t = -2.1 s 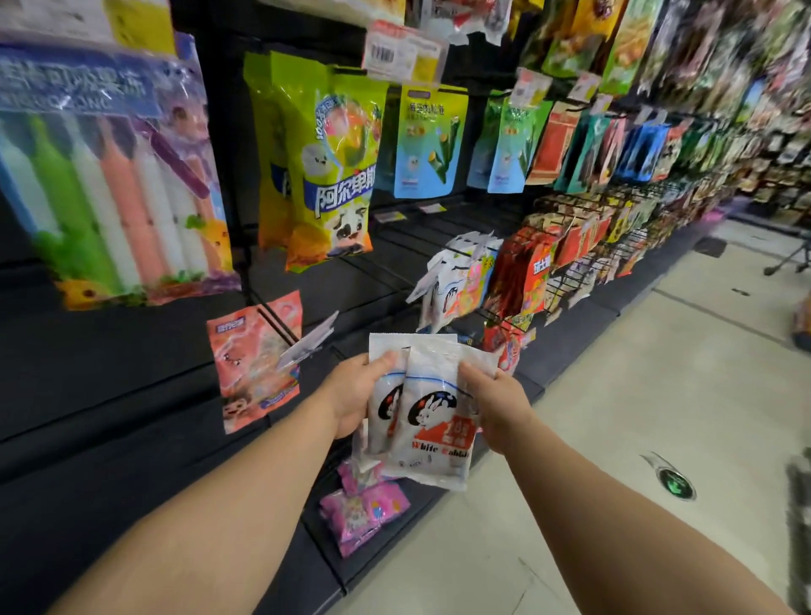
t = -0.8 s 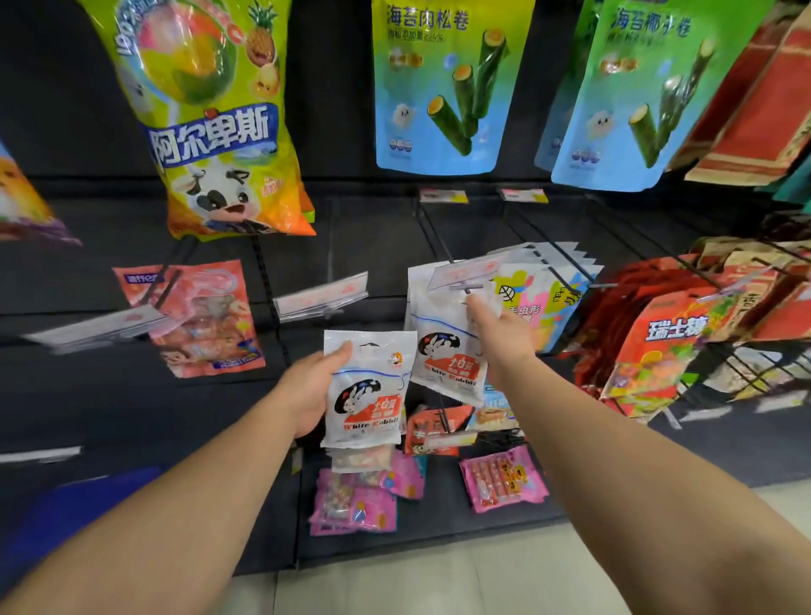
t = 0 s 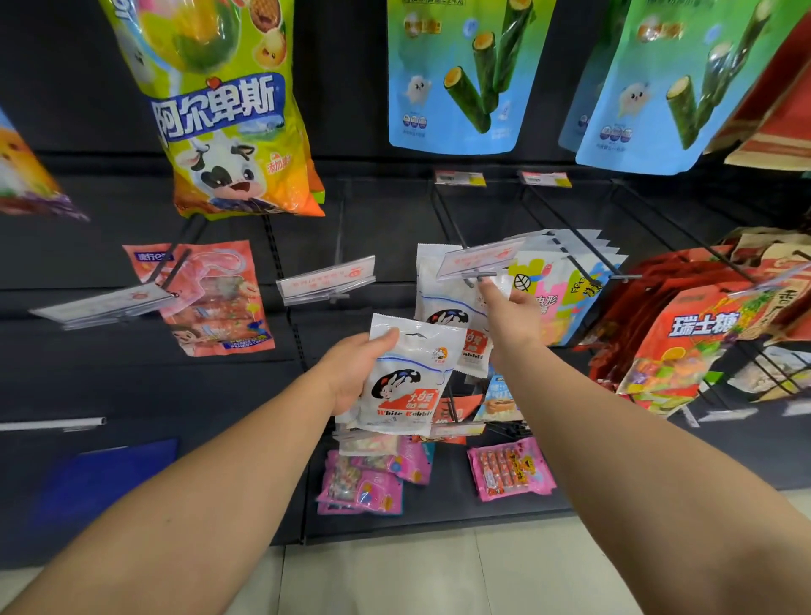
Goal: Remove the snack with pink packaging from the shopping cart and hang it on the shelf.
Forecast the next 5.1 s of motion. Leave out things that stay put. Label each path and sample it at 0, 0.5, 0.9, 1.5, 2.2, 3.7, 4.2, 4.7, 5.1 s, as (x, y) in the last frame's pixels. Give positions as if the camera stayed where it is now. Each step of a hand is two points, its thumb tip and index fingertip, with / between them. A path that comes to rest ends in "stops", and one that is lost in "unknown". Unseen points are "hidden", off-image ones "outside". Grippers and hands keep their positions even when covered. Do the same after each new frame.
white White Rabbit candy bag: (407, 377) (461, 340) (458, 335) (463, 313) stops
left hand: (397, 332)/(406, 344) (449, 290)/(453, 298) (446, 282)/(449, 291) (401, 360)/(380, 333) outside outside outside outside outside
right hand: (485, 277)/(497, 293) (485, 287)/(486, 294) (483, 279)/(481, 290) (438, 361)/(448, 357) outside outside outside outside outside

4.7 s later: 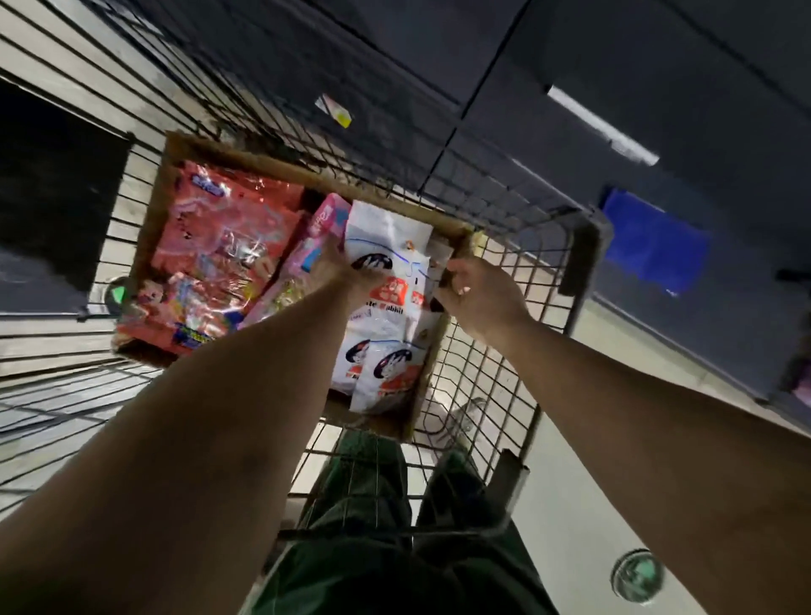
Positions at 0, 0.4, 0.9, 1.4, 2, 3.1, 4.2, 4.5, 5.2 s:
white White Rabbit candy bag: (387, 264) (381, 286) (456, 308) (461, 315) (740, 321) outside outside outside outside
white White Rabbit candy bag: (389, 374) (389, 374) (387, 368) (380, 339) (714, 244) outside outside outside outside
left hand: (391, 274)/(335, 242) (395, 301)/(377, 286) (392, 348)/(382, 352) (371, 308)/(370, 319) (762, 175)/(731, 187) outside outside outside outside
right hand: (433, 289)/(447, 265) (415, 274)/(431, 262) (482, 267)/(486, 280) (489, 275)/(495, 282) outside outside outside outside outside

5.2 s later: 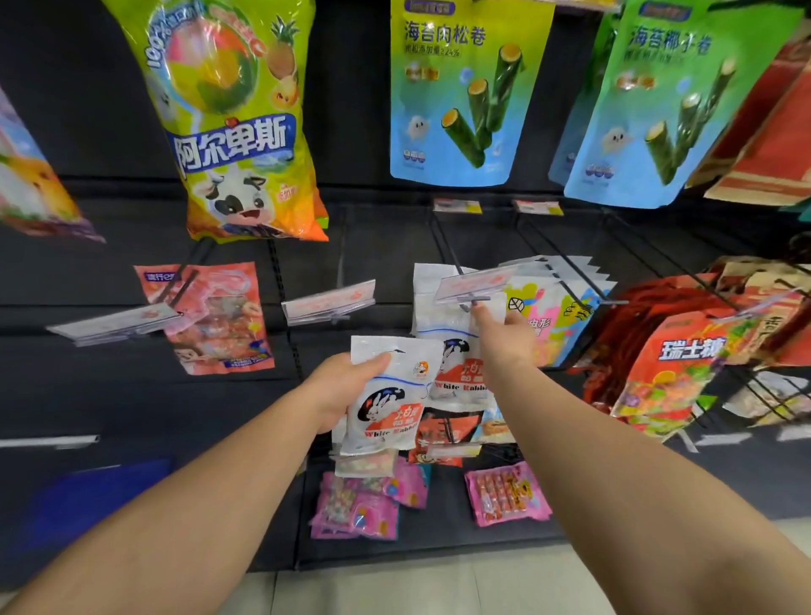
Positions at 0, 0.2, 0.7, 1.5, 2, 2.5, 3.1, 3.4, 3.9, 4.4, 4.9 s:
white White Rabbit candy bag: (460, 355) (468, 337) hidden hidden hidden hidden hidden hidden hidden hidden hidden
white White Rabbit candy bag: (388, 394) (415, 388) (454, 361) (460, 352) stops
left hand: (390, 355)/(393, 361) (413, 351)/(416, 359) (444, 323)/(442, 325) (438, 323)/(423, 331) (326, 414)/(308, 384) outside unknown
right hand: (479, 300)/(494, 310) (505, 304)/(504, 329) (488, 304)/(478, 314) (485, 295)/(498, 301) (343, 416)/(366, 398) outside unknown

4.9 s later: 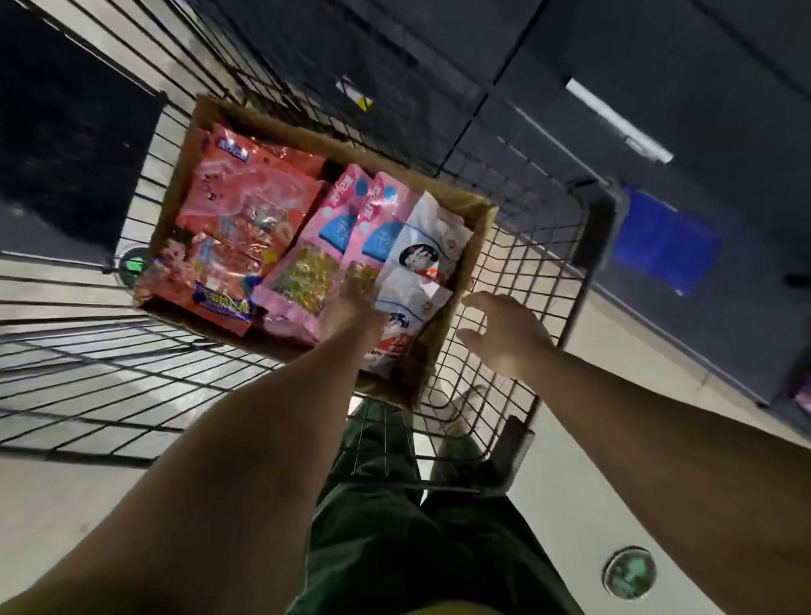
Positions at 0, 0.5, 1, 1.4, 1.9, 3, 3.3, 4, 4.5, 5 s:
white White Rabbit candy bag: (403, 318) (418, 312) (456, 324) (465, 319) (684, 318) outside outside outside outside outside
white White Rabbit candy bag: (427, 243) (427, 243) (426, 253) (420, 249) (661, 250) outside outside outside outside outside
left hand: (384, 313)/(356, 272) (395, 289)/(398, 300) (437, 234)/(420, 231) (419, 234)/(417, 238) outside/(700, 180) outside outside outside outside outside
right hand: (457, 328)/(462, 297) (430, 290)/(435, 285) (481, 287)/(483, 302) (486, 278)/(485, 295) (767, 279)/(738, 300) outside outside outside outside outside

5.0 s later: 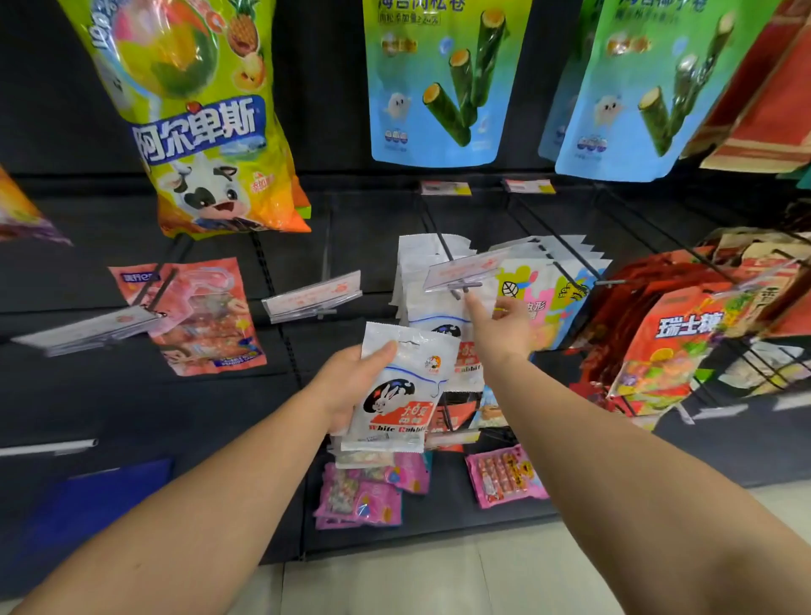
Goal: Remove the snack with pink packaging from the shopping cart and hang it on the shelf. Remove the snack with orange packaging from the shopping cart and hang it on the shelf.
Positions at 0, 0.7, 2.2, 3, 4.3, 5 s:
white White Rabbit candy bag: (399, 388) (451, 350) hidden hidden hidden hidden
left hand: (395, 345)/(401, 356) (444, 299)/(439, 312) outside unknown
right hand: (471, 289)/(488, 304) (467, 287)/(473, 293) outside outside outside outside

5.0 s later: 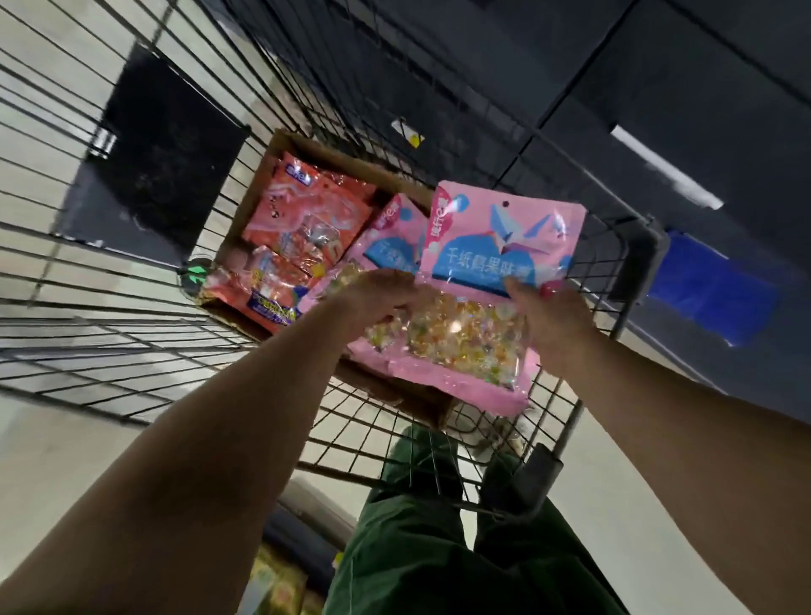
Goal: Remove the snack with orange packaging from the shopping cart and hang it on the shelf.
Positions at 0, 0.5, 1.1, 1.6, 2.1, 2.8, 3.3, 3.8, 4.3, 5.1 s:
pink fruit candy pouch: (484, 297) (500, 323) (502, 339) (649, 352) outside outside outside outside outside outside
pink fruit candy pouch: (378, 260) (410, 303) (417, 318) (491, 282) outside outside outside outside outside outside
left hand: (420, 294)/(408, 303) (413, 281)/(382, 267) (428, 298)/(419, 306) (487, 250)/(479, 253) outside unknown
right hand: (502, 276)/(508, 287) (512, 299)/(523, 310) (529, 300)/(530, 313) (735, 322)/(724, 320) outside unknown

